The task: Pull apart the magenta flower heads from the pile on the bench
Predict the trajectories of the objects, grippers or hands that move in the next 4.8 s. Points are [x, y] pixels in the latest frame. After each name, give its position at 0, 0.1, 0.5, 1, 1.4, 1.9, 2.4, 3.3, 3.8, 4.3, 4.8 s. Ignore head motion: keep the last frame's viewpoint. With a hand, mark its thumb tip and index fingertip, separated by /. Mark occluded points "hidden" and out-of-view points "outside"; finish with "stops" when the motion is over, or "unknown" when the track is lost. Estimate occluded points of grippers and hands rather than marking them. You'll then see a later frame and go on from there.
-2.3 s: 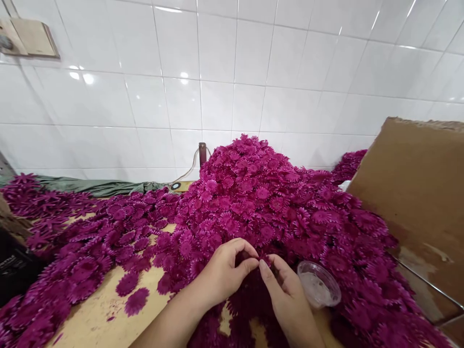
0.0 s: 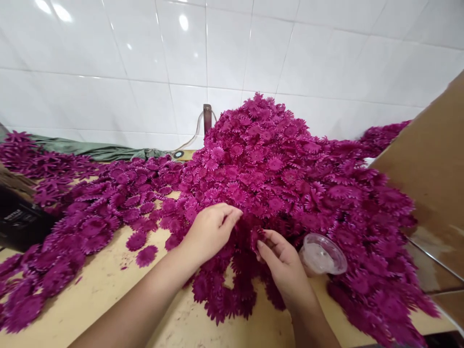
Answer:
stack of magenta flower heads: [255, 237] [253, 238] [248, 231] [238, 229] [233, 229] [221, 213] [194, 225] [207, 232] [189, 211] [206, 217] [197, 229]
left hand: [239, 213]/[243, 223] [246, 223]/[249, 227] [241, 230]/[243, 233] [236, 219]/[230, 232] [237, 221]/[228, 237] [228, 213]/[219, 224] [206, 231]/[206, 237] [214, 221]/[213, 219] [195, 210]/[195, 209] [208, 225]/[207, 211] [198, 214]/[203, 214]
right hand: [254, 241]/[252, 238] [254, 239]/[253, 238] [250, 237]/[254, 228] [238, 233]/[237, 226] [230, 232]/[235, 241] [243, 193]/[242, 204] [280, 173]/[283, 171] [200, 240]/[202, 244] [262, 185]/[264, 193] [218, 211]/[218, 208] [198, 229]/[204, 237]

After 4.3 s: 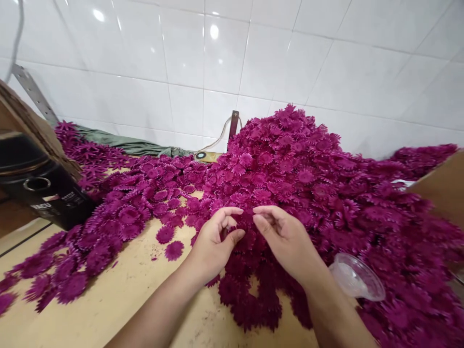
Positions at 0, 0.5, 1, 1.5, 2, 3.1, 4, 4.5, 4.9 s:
stack of magenta flower heads: [243, 221] [236, 233] [236, 232] [227, 225] [246, 233] [234, 233] [230, 236] [209, 230] [245, 232]
left hand: [245, 230]/[243, 216] [241, 218]/[238, 218] [242, 227]/[241, 216] [221, 224]/[225, 222] [248, 231]/[251, 232] [238, 231]/[234, 241] [242, 232]/[222, 242] [225, 227]/[210, 240] [242, 236]/[244, 233]
right hand: [256, 218]/[253, 214] [236, 232]/[241, 241] [235, 233]/[239, 248] [290, 213]/[291, 225] [250, 242]/[253, 247] [253, 218]/[256, 228] [235, 234]/[236, 239] [290, 206]/[294, 214] [249, 233]/[260, 231]

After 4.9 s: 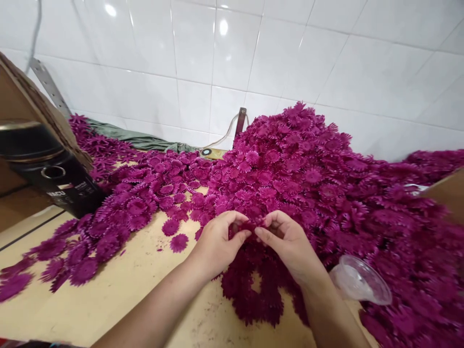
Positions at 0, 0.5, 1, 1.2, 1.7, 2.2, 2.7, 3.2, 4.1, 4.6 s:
stack of magenta flower heads: [250, 227] [258, 228] [253, 227] [253, 226] [253, 221] [268, 222] [241, 206] [257, 224] hidden hidden
left hand: [247, 231]/[249, 229] [260, 231]/[258, 224] [250, 223]/[256, 222] [251, 220]/[255, 219] [253, 223]/[252, 218] [266, 224]/[272, 216] [244, 208]/[245, 202] [256, 220]/[255, 222] [167, 229]/[172, 230] [215, 242]/[219, 234]
right hand: [254, 228]/[264, 227] [253, 233]/[255, 223] [253, 234]/[255, 226] [254, 235]/[256, 236] [300, 213]/[306, 215] [268, 226]/[264, 214] [296, 224]/[295, 223] [254, 227]/[253, 230] [323, 219]/[318, 212] [248, 264]/[259, 221]

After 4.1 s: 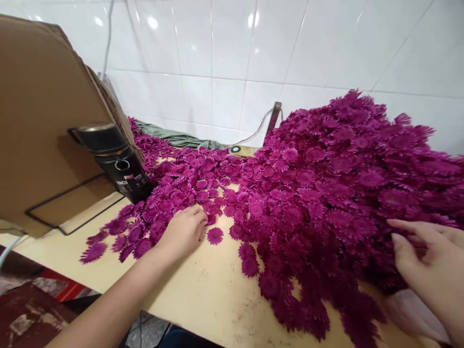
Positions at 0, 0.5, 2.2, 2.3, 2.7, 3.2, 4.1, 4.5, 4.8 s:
handful of magenta flower heads: hidden hidden [380, 114] [362, 82] hidden hidden hidden hidden hidden
left hand: [206, 221]/[208, 223] [250, 240]/[252, 232] [262, 223]/[263, 211] [263, 223]/[262, 210] unknown
right hand: [392, 232]/[381, 223] [285, 268]/[301, 224] [363, 127]/[364, 122] [357, 90]/[365, 93] unknown

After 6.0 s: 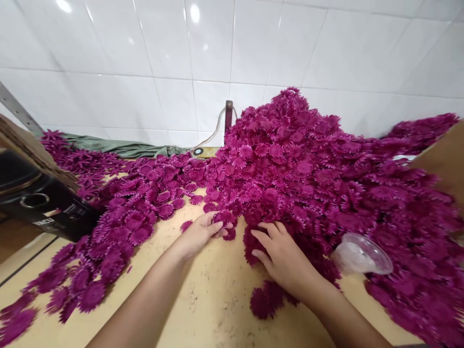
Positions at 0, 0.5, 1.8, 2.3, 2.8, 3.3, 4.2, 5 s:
stack of magenta flower heads: [223, 219] [224, 223] [233, 230] [230, 230] [228, 230] [234, 227] stops
left hand: [228, 222]/[227, 221] [233, 222]/[226, 233] [240, 229]/[238, 228] [233, 225]/[230, 235] [234, 226]/[226, 237] [239, 225]/[234, 234] [231, 220]/[227, 239] [236, 226]/[229, 238]
right hand: [257, 247]/[250, 235] [229, 223]/[226, 214] [261, 207]/[258, 192] [232, 228]/[223, 222] [250, 214]/[249, 201] [243, 228]/[235, 229] [230, 235]/[228, 231] [239, 231]/[234, 222]

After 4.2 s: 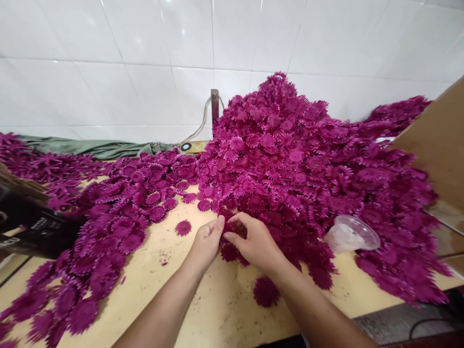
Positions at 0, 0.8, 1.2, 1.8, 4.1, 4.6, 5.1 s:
left hand: [228, 217]/[225, 235] [233, 222]/[227, 234] [241, 229]/[239, 235] [232, 219]/[226, 237] [234, 217]/[228, 231] [238, 220]/[229, 236] [244, 227]/[238, 229]
right hand: [228, 232]/[225, 228] [236, 227]/[230, 218] [259, 201]/[254, 205] [230, 235]/[225, 226] unknown

